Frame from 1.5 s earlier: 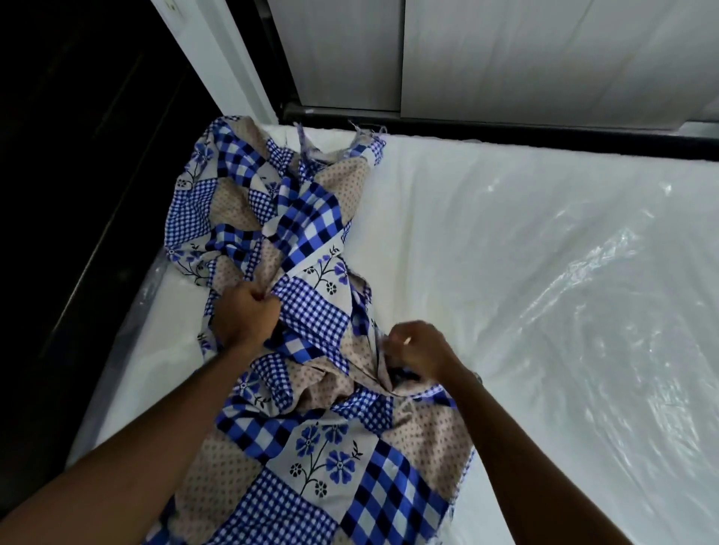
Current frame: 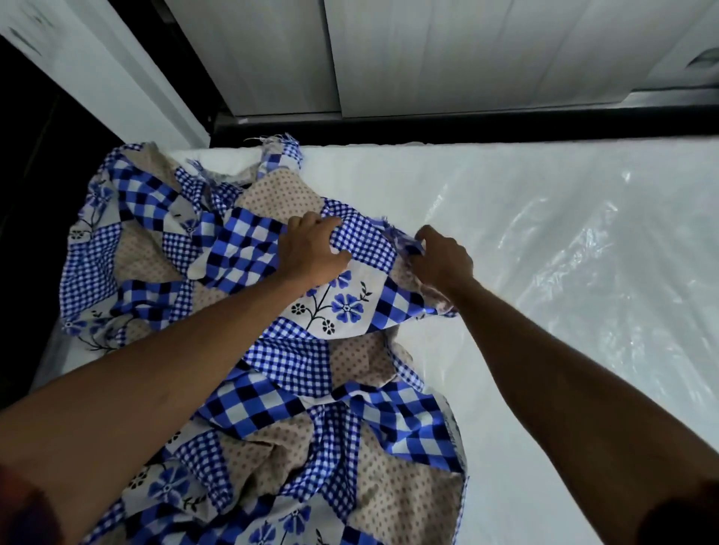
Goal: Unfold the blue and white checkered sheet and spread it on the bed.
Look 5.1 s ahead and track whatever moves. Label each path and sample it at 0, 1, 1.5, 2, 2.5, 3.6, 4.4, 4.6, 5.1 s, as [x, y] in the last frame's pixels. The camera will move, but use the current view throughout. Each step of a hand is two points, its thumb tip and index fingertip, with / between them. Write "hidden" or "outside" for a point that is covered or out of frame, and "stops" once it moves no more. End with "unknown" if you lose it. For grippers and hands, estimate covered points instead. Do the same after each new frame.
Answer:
blue and white checkered sheet: [275, 343] [278, 320] [305, 326] [304, 351] [361, 385] [456, 474] [491, 479] [487, 455] [456, 383]
left hand: [346, 250]/[337, 219] [510, 350]/[497, 365] [485, 488]/[450, 467] outside/[493, 539] outside outside outside outside outside/[697, 333]
right hand: [405, 256]/[416, 246] [513, 280]/[499, 260] [559, 301]/[586, 264] [504, 436]/[499, 394] [714, 445]/[675, 423] outside outside outside [699, 315]/[687, 274]

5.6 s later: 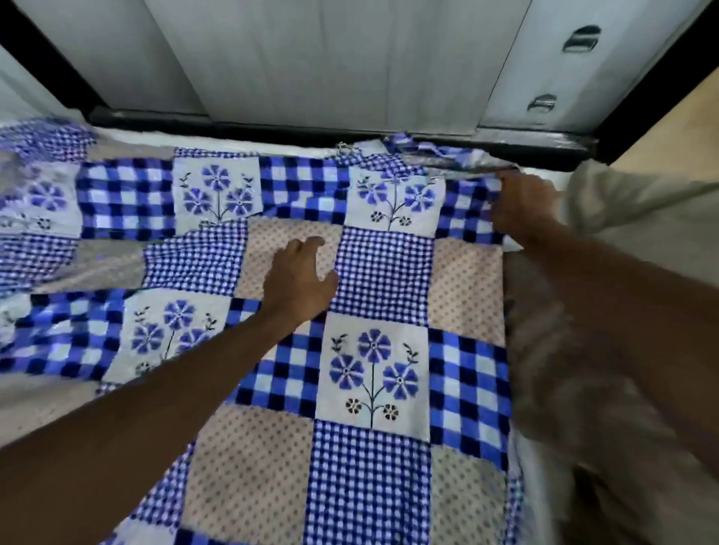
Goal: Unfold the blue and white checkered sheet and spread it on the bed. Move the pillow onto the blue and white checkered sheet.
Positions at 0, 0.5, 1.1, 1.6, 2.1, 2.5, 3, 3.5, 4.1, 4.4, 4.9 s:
blue and white checkered sheet: [253, 348] [285, 346] [307, 328] [336, 328] [336, 328] [336, 328] [336, 328] [336, 328] [318, 456] [332, 489] [446, 482]
pair of beige pillows: [629, 360] [629, 360] [629, 360] outside outside outside [191, 275] [129, 321] [226, 372] stops
left hand: [335, 272]/[319, 240] [359, 270]/[364, 262] [462, 322]/[454, 317] outside/[643, 426] outside outside outside [237, 443]/[220, 391] outside outside outside
right hand: [508, 198]/[513, 187] [483, 231]/[478, 222] [598, 205]/[605, 182] outside outside unknown

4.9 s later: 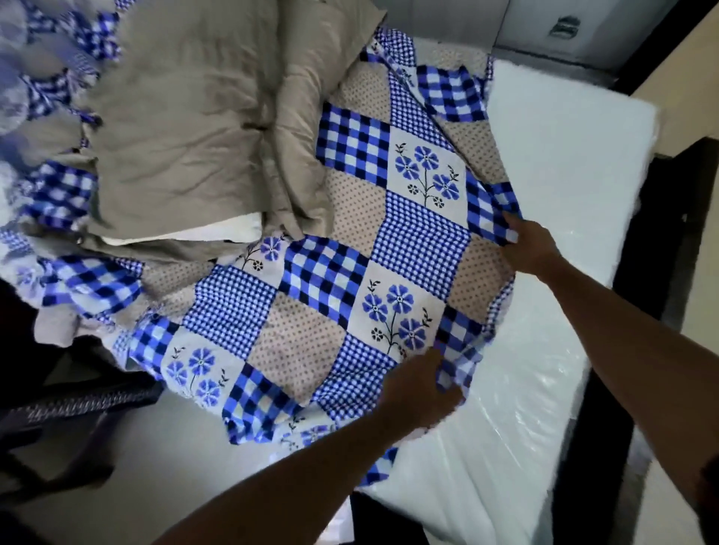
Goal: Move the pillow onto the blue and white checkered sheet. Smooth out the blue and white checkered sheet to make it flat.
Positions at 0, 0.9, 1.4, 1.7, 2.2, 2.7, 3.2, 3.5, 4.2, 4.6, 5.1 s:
blue and white checkered sheet: [326, 264] [346, 314] [377, 334] [384, 339] [399, 314] [425, 260] [478, 221] [537, 220] [558, 214] [567, 191] [570, 205]
left hand: [460, 386]/[440, 370] [514, 537]/[493, 524] outside outside [564, 304]/[542, 296] [506, 176]/[498, 177] [602, 174]/[590, 184] [673, 180]/[669, 191] [633, 173]/[610, 159] [638, 159]/[615, 133] [664, 168]/[637, 160]
right hand: [500, 246]/[509, 219] [471, 337]/[493, 298] [559, 411]/[533, 368] [572, 415]/[554, 377] [569, 220]/[544, 195] [510, 127]/[484, 110] [600, 117]/[597, 119] [690, 124]/[686, 135] [639, 78]/[631, 77] [650, 86]/[648, 76] [667, 89]/[670, 89]

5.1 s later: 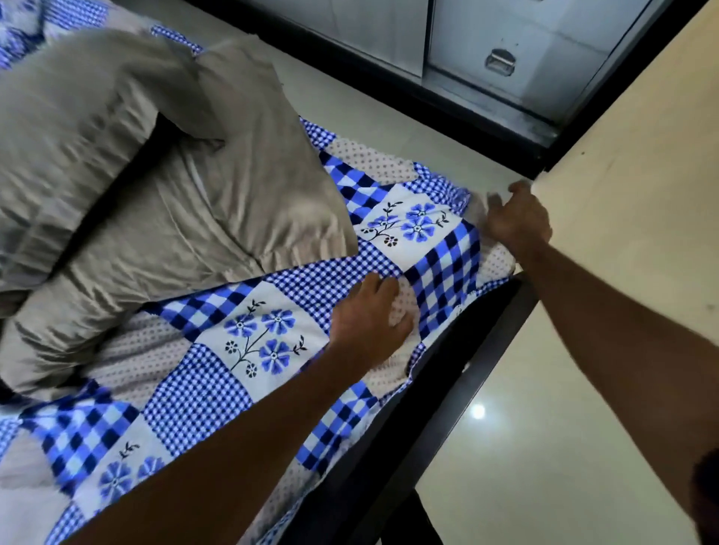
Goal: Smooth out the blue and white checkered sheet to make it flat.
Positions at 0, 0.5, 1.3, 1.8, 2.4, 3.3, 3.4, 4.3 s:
blue and white checkered sheet: [242, 348] [254, 359] [218, 421] [170, 428] [185, 431] [168, 438] [161, 446] outside
left hand: [412, 314]/[394, 292] [392, 371]/[396, 363] [264, 537]/[257, 530] outside outside outside outside outside
right hand: [494, 196]/[511, 193] [488, 233]/[481, 236] [362, 398]/[363, 406] outside outside outside outside outside

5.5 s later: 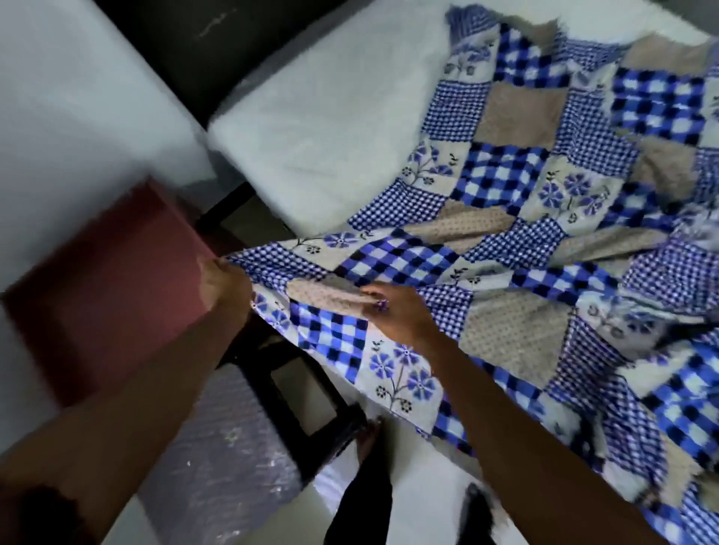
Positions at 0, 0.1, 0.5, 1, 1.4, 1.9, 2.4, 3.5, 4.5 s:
blue and white checkered sheet: [528, 264] [508, 254] [492, 192] [451, 170] [416, 154] [381, 128] [382, 107] [484, 73] [479, 75]
left hand: [224, 268]/[214, 264] [216, 249]/[206, 247] [318, 227]/[308, 215] [257, 146]/[253, 145] [262, 136]/[244, 138] [220, 100]/[220, 108] [240, 89]/[242, 91] outside outside
right hand: [366, 311]/[366, 296] [364, 277]/[364, 270] [399, 184]/[406, 161] [351, 85]/[346, 87] [344, 79]/[338, 66] [362, 35]/[367, 40] [346, 25]/[340, 19] outside [500, 39]/[505, 47]

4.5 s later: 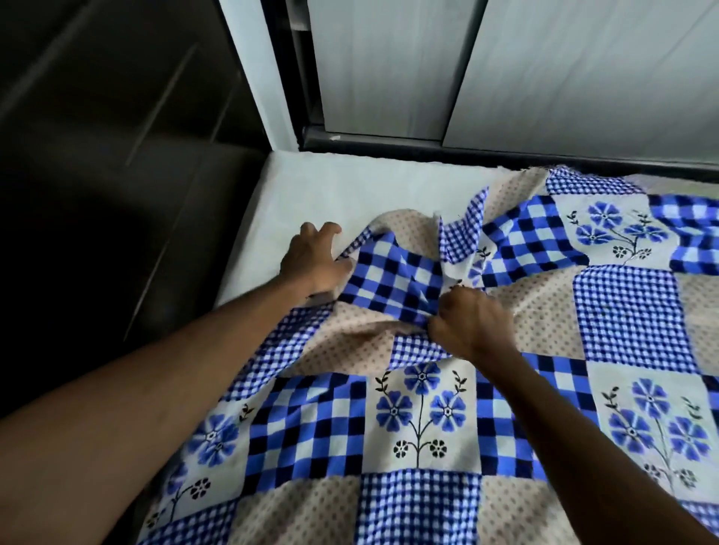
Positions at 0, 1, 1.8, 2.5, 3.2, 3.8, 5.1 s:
blue and white checkered sheet: [449, 376] [424, 341] [410, 334] [396, 302] [381, 297] [387, 297] [408, 398]
left hand: [350, 259]/[334, 232] [222, 102]/[224, 84] [272, 205]/[278, 187] [281, 157]/[277, 157] [293, 136]/[279, 125] [297, 150]/[292, 164] [253, 487]/[223, 445]
right hand: [438, 319]/[451, 323] [333, 231]/[341, 202] [312, 234]/[324, 196] [299, 201]/[318, 166] [286, 184]/[300, 159] [297, 190]/[309, 161] [291, 404]/[294, 365]

